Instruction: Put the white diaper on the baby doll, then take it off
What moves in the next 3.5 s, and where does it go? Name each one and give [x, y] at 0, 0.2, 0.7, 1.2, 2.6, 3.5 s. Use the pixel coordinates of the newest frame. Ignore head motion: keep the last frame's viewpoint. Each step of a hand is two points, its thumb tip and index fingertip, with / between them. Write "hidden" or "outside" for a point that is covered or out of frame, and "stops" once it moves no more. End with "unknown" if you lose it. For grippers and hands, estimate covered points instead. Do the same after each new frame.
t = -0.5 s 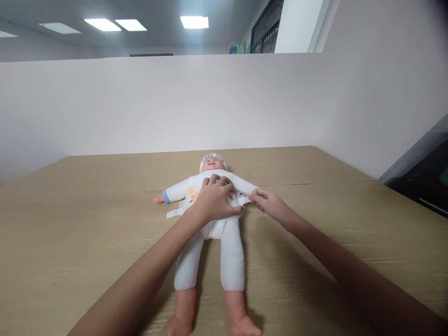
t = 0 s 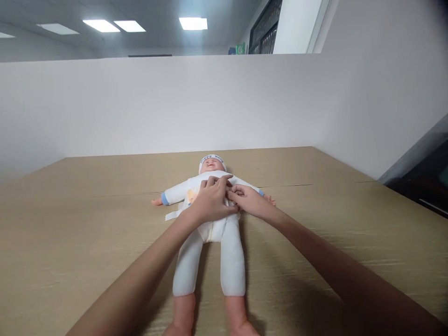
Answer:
left hand: [237, 208]/[237, 181] [235, 208]/[236, 177] [233, 207]/[235, 176] [168, 210]/[166, 211] [185, 193]/[181, 188] [201, 192]/[201, 189]
right hand: [224, 194]/[232, 202] [226, 193]/[229, 198] [234, 217]/[223, 197] [225, 214]/[215, 195] [186, 203]/[193, 213] [205, 190]/[210, 196]

